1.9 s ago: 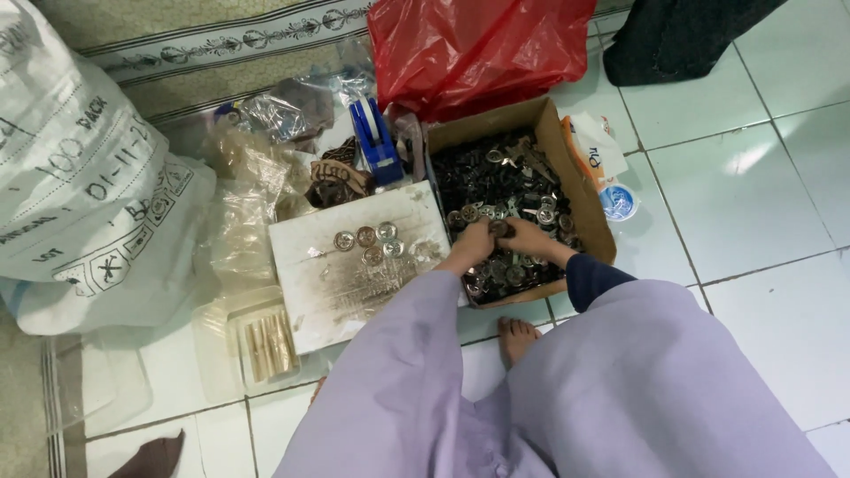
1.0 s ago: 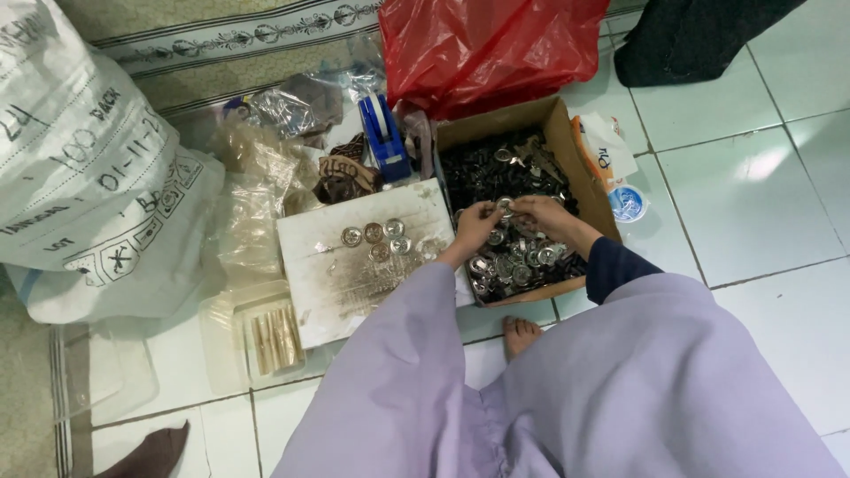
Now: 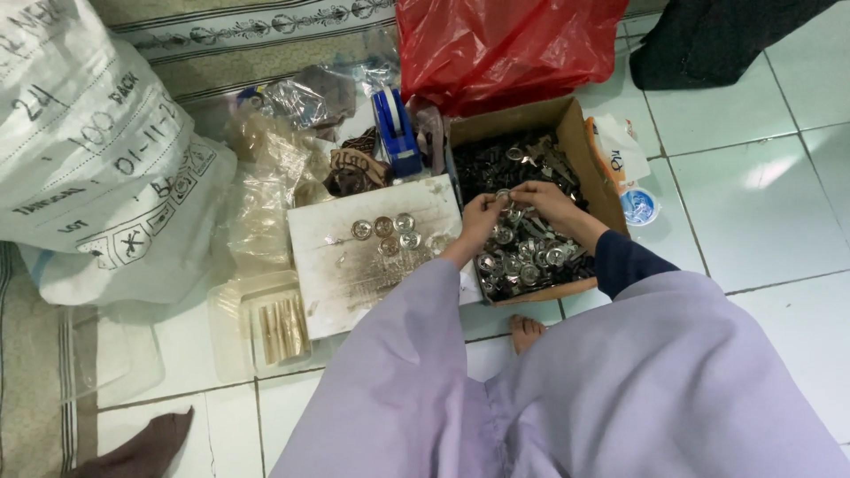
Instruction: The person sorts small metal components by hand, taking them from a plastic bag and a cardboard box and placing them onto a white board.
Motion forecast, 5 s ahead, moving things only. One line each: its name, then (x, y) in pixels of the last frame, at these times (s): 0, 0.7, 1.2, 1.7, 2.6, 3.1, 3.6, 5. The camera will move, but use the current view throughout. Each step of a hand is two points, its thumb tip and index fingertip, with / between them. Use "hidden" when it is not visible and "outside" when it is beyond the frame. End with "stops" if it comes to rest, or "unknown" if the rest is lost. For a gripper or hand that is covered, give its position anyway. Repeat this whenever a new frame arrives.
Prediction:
round silver metal buckle: (503, 197) (360, 241) (363, 246) hidden hidden (359, 238) stops
left hand: (507, 195)/(500, 197) (348, 245)/(355, 241) (377, 259)/(364, 244) (366, 250)/(363, 222) (374, 240)/(364, 213) (480, 206)/(479, 173) (511, 266)/(509, 232) (499, 205)/(494, 194)
right hand: (508, 192)/(508, 195) (381, 237)/(375, 224) (387, 240)/(380, 226) (379, 244)/(371, 231) (389, 238)/(378, 214) (482, 191)/(483, 166) (519, 257)/(516, 229) (513, 207)/(521, 209)

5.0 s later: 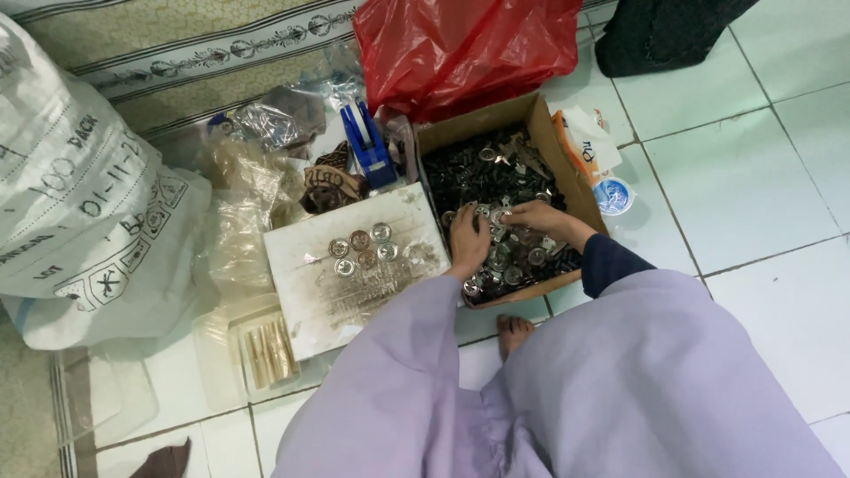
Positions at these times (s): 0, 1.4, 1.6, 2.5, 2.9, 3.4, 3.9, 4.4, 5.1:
round silver metal buckle: (497, 216) (489, 217) (489, 215) (495, 210) (495, 211) (486, 212) (483, 209) (384, 228) (396, 245)
left hand: (482, 217)/(477, 206) (501, 221)/(495, 214) (498, 218)/(490, 208) (506, 211)/(497, 207) (507, 214)/(495, 209) (497, 213)/(478, 210) (492, 218)/(484, 212) (381, 246)/(378, 225) (383, 279)/(378, 249)
right hand: (496, 218)/(506, 217) (497, 204)/(501, 208) (495, 205)/(497, 209) (497, 202)/(496, 205) (494, 203)/(495, 207) (502, 211)/(500, 211) (492, 210)/(492, 213) (395, 241)/(392, 237) (389, 251)/(388, 238)

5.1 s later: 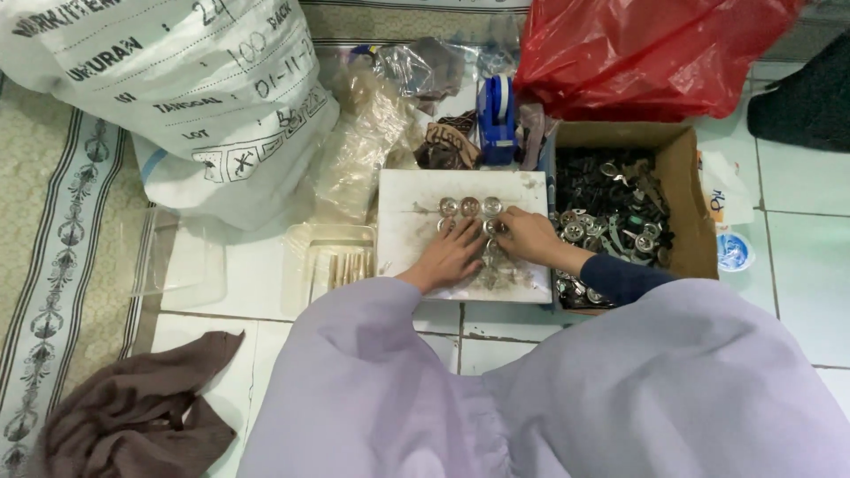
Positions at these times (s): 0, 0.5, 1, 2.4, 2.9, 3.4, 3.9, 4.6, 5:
round silver metal buckle: (491, 236) (489, 254) hidden (485, 258) stops
round silver metal buckle: hidden hidden hidden (582, 261) (545, 210) (466, 244) (460, 249) hidden hidden
left hand: (483, 265)/(488, 235) (480, 263)/(478, 224) (540, 225)/(546, 199) (570, 267)/(570, 263) (552, 215)/(552, 211) (459, 253)/(460, 244) (455, 259)/(455, 240) (462, 258)/(463, 228) (462, 249)/(468, 219)
right hand: (498, 240)/(498, 228) (497, 259)/(487, 242) (565, 224)/(564, 204) (582, 267)/(579, 258) (546, 222)/(544, 215) (474, 252)/(473, 245) (472, 250)/(471, 238) (481, 250)/(478, 233) (485, 246)/(482, 228)

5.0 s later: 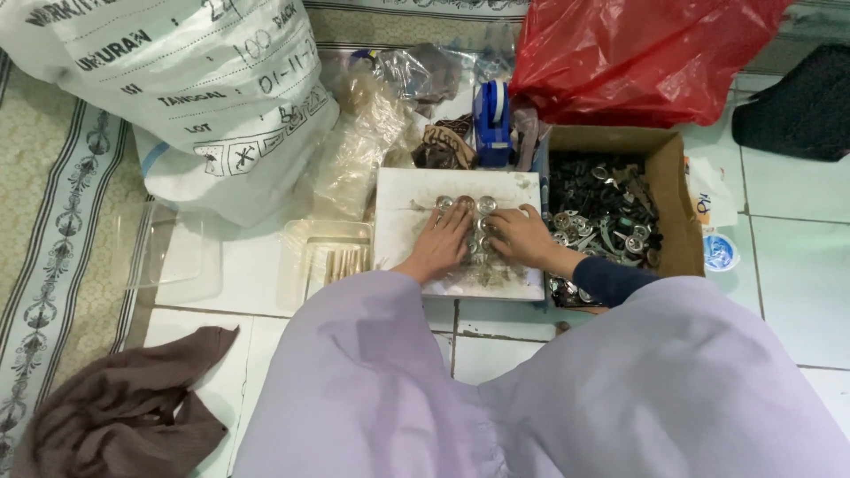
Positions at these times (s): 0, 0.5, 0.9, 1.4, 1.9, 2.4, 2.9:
left hand: (466, 241)/(472, 211) (568, 220)/(573, 189) (561, 265)/(570, 236) (557, 264)/(557, 252) (556, 258)/(563, 247) (579, 246)/(576, 238) (588, 239)/(585, 224)
right hand: (489, 238)/(486, 220) (577, 214)/(583, 198) (579, 277)/(583, 239) (583, 281)/(578, 252) (582, 270)/(583, 261) (587, 242)/(589, 238) (593, 246)/(597, 252)

